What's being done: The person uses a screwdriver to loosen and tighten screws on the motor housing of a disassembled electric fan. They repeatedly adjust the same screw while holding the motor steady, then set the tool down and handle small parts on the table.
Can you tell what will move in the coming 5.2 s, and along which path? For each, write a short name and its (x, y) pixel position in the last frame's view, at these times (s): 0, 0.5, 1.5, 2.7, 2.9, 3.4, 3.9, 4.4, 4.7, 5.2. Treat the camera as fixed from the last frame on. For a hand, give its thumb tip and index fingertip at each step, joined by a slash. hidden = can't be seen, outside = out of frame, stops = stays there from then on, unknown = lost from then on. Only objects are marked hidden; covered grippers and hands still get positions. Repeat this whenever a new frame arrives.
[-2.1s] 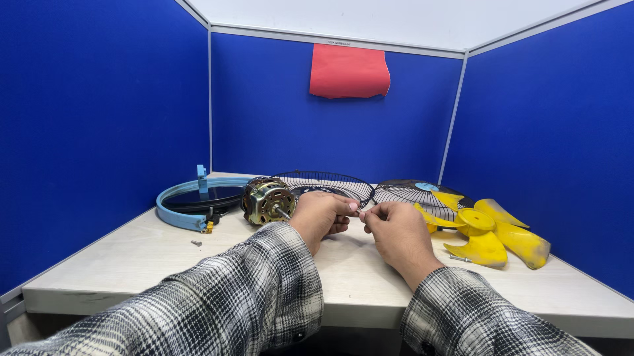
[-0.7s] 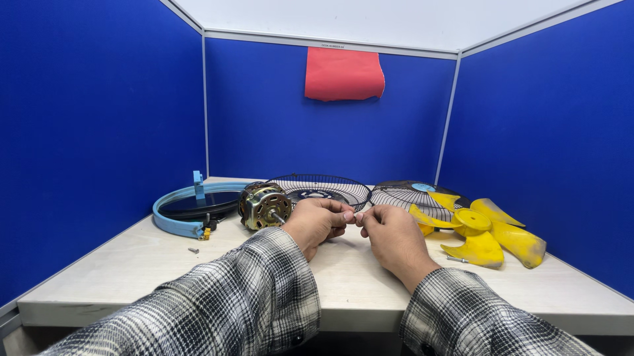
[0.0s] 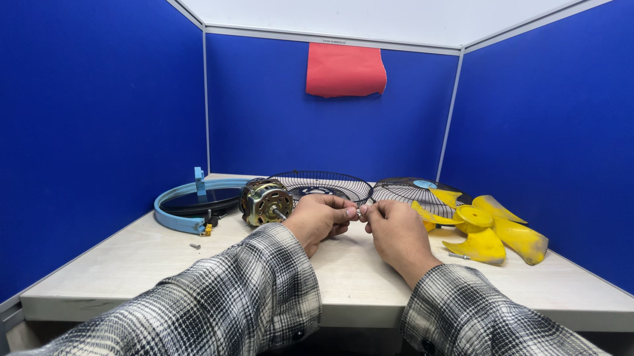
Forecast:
right hand: (365, 207)/(365, 222) (353, 216)/(362, 218) (358, 213)/(368, 213) (360, 208)/(366, 216) (360, 210)/(368, 211) (360, 209)/(368, 215) (367, 204)/(364, 217) (365, 201)/(363, 218) (364, 202)/(366, 213) (404, 200)/(408, 208)

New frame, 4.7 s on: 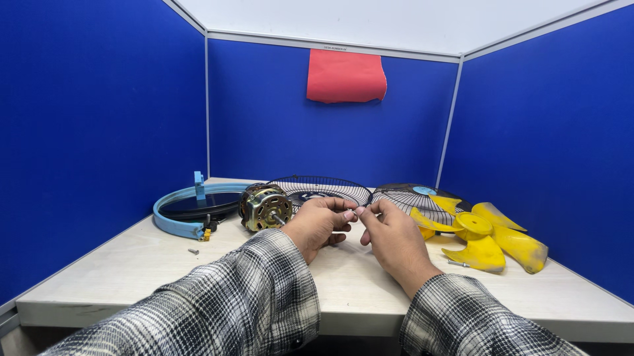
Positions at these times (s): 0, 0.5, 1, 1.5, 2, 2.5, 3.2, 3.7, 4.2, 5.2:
small silver bolt: (356, 212) hidden hidden hidden hidden hidden (423, 210) (375, 213) (363, 217) (371, 229)
left hand: (353, 211)/(358, 213) (352, 214)/(355, 214) (352, 214)/(352, 219) (352, 215)/(352, 220) (351, 214)/(351, 220) (351, 214)/(351, 220) (358, 224)/(358, 226) (357, 224)/(357, 224) (356, 220)/(356, 222) (332, 175)/(334, 175)
right hand: (362, 210)/(364, 221) (403, 209)/(406, 217) (406, 237)/(403, 244) (414, 245)/(408, 240) (430, 251)/(418, 247) (425, 251)/(420, 243) (409, 228)/(418, 212) (362, 229)/(372, 214) (372, 221)/(372, 219) (381, 244)/(393, 238)

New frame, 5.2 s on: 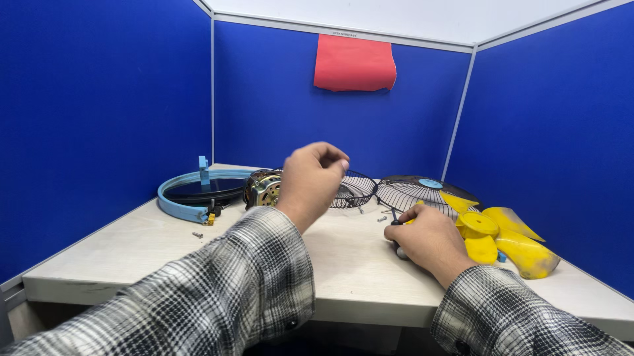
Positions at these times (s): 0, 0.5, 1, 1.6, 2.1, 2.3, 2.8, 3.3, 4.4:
metal fan motor: (266, 190) (269, 195) (300, 199) (309, 214) (312, 210) stops
red and black screwdriver: (397, 233) (395, 203) (398, 195) (377, 223) (382, 219) (384, 222) (386, 227) (389, 226) (390, 223)
left hand: (343, 164)/(345, 164) (284, 205)/(248, 170) (315, 210)/(285, 146) (332, 211)/(307, 182) (334, 206)/(317, 184) stops
right hand: (389, 234)/(402, 229) (402, 211)/(407, 205) (390, 204)/(395, 199) (378, 231)/(380, 227) (384, 230)/(381, 216) (394, 223)/(385, 224) (395, 216)/(383, 230) (406, 220)/(383, 228) (403, 216)/(381, 226)

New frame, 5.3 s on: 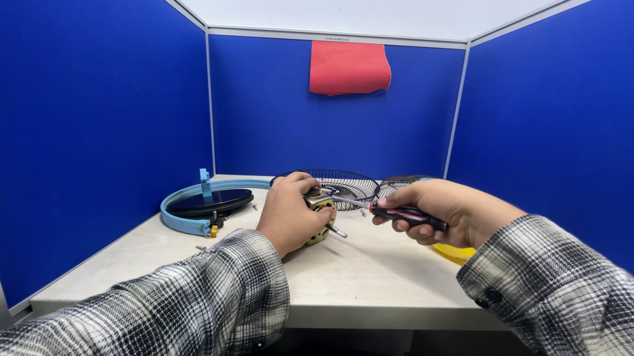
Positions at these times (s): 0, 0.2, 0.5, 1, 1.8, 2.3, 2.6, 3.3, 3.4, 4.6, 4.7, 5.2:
red and black screwdriver: (388, 211) (384, 217) (375, 216) (387, 223) (389, 202) (386, 208) stops
right hand: (385, 201)/(382, 221) (377, 210)/(377, 228) (370, 216)/(383, 234) (384, 210)/(378, 234) (417, 190)/(410, 194) (422, 180)/(411, 214) (423, 191)/(409, 214) (407, 218)/(414, 216) (406, 215)/(414, 219) (413, 200)/(407, 213) (411, 205)/(414, 206) (406, 222)/(415, 203)

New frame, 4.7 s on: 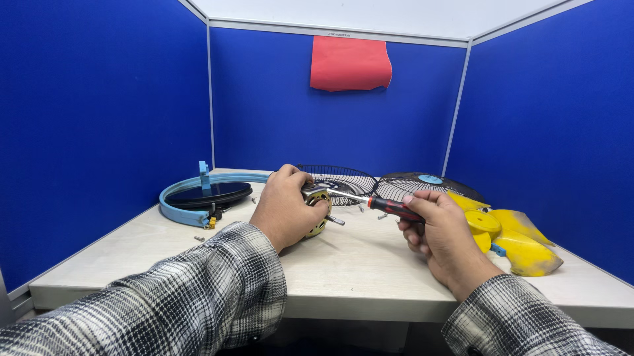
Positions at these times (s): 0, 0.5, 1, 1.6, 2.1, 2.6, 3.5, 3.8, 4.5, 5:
red and black screwdriver: (382, 205) (384, 206) (385, 207) (382, 207) (382, 203) (383, 206) (381, 204) (383, 204) (368, 222) (362, 234)
left hand: (326, 204)/(309, 183) (328, 206)/(309, 182) (327, 205)/(309, 182) (325, 202)/(306, 183) (324, 203)/(306, 186) (324, 203)/(306, 185) (324, 203)/(306, 188) (325, 203)/(307, 187) (329, 208)/(314, 185) (335, 207)/(322, 184)
right hand: (410, 200)/(413, 201) (405, 217)/(414, 198) (401, 218)/(415, 197) (401, 193)/(411, 194) (401, 216)/(416, 199) (415, 186)/(414, 216) (404, 195)/(418, 198) (408, 183)/(405, 200) (382, 237)/(382, 216) (339, 183)/(345, 194)

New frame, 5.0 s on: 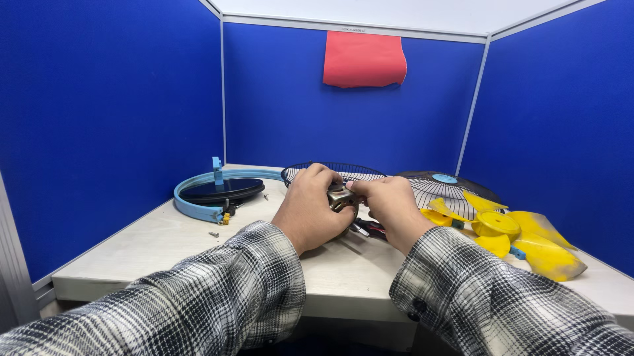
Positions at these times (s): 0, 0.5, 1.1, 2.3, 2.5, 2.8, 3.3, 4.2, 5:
metal fan motor: (335, 204) (335, 210) (331, 215) (322, 218) stops
left hand: (349, 206)/(335, 183) (347, 209)/(333, 185) (350, 211)/(332, 186) (332, 186)/(329, 196) (330, 183)/(329, 191) (331, 186)/(326, 194) (325, 182)/(323, 187) (330, 184)/(328, 200) (324, 182)/(322, 190)
right hand: (352, 183)/(357, 194) (354, 190)/(355, 197) (353, 191)/(353, 201) (346, 194)/(348, 204) stops

